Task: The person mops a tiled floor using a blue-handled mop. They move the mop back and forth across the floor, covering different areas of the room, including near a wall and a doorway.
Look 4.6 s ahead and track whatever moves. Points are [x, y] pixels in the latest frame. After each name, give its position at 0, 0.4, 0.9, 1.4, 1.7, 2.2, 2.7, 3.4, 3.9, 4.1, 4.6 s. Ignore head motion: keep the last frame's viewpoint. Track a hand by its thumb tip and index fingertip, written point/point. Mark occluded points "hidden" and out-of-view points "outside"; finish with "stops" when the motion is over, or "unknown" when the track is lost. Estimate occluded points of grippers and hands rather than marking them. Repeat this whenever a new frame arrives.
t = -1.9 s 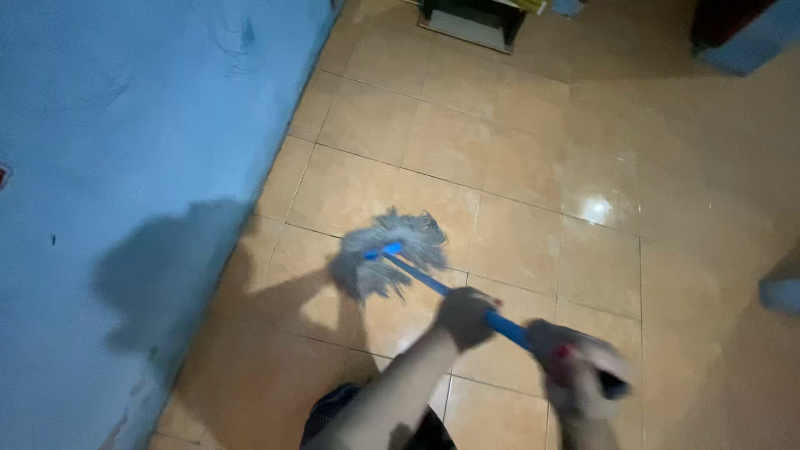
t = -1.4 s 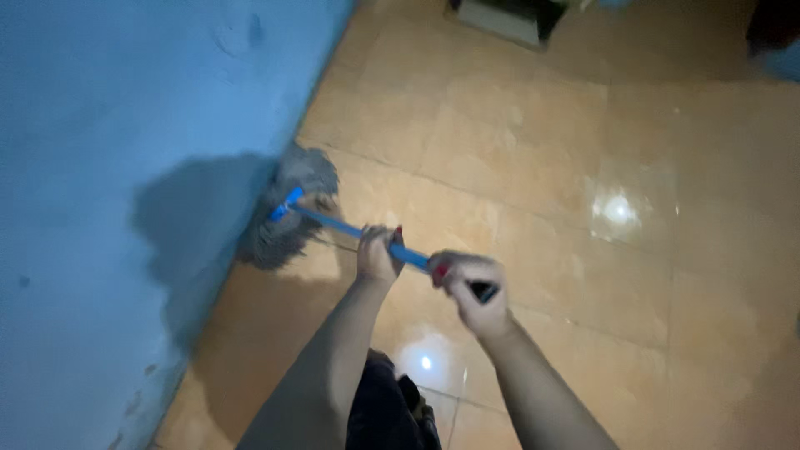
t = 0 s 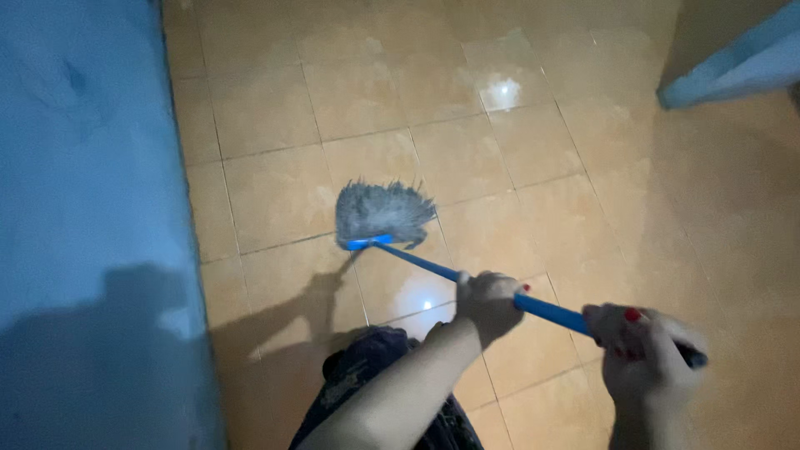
blue-handled mop with gray strings: [428, 265] [299, 293] [379, 301] [531, 286] [484, 306] [297, 359] [389, 355] [537, 300] [457, 226] [369, 218] [270, 296]
left hand: [521, 292]/[514, 305] [375, 291]/[370, 300] [449, 283]/[441, 299] [601, 309]/[575, 315] [553, 319]/[534, 328] [369, 336]/[362, 350] [445, 331]/[443, 350] [608, 337]/[602, 340] [508, 258]/[505, 259] [427, 244]/[421, 248] [354, 292]/[347, 305]
right hand: [632, 320]/[635, 354] [423, 310]/[428, 328] [521, 332]/[536, 350] [669, 345]/[653, 347] [620, 360]/[617, 382] [393, 407]/[408, 424] [522, 417]/[550, 425] [706, 380]/[713, 406] [575, 302]/[570, 317] [463, 297]/[470, 316] [402, 366]/[413, 376]

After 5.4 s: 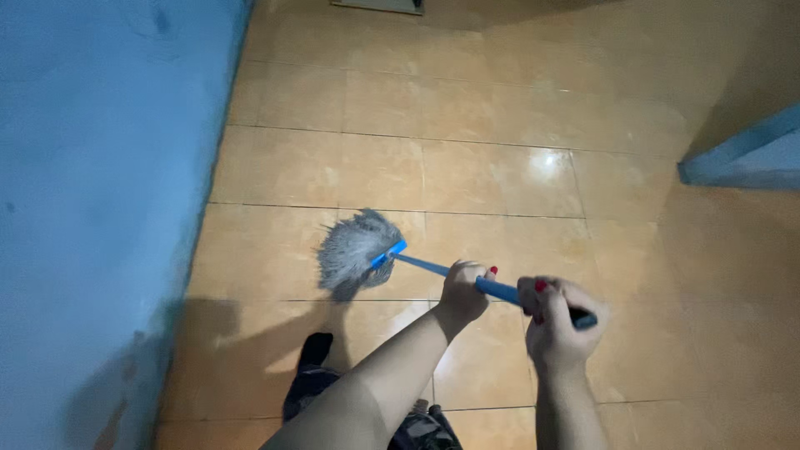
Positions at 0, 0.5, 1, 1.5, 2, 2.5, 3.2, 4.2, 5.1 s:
blue-handled mop with gray strings: [429, 266] [399, 213] [334, 269] [431, 301] [508, 278] [488, 200] [486, 334] [332, 304] [549, 319]
left hand: [494, 273]/[484, 287] [449, 257]/[445, 263] [418, 287]/[409, 303] [517, 331]/[501, 346] [560, 327]/[544, 334] [500, 266]/[507, 230] [548, 410]/[539, 397] [392, 313]/[383, 323] [594, 360]/[582, 364]
right hand: [545, 291]/[541, 315] [482, 291]/[481, 308] [477, 334]/[488, 355] [597, 379]/[584, 388] [638, 387]/[630, 402] [541, 283]/[545, 296] outside [425, 366]/[432, 387] [706, 409]/[700, 427]

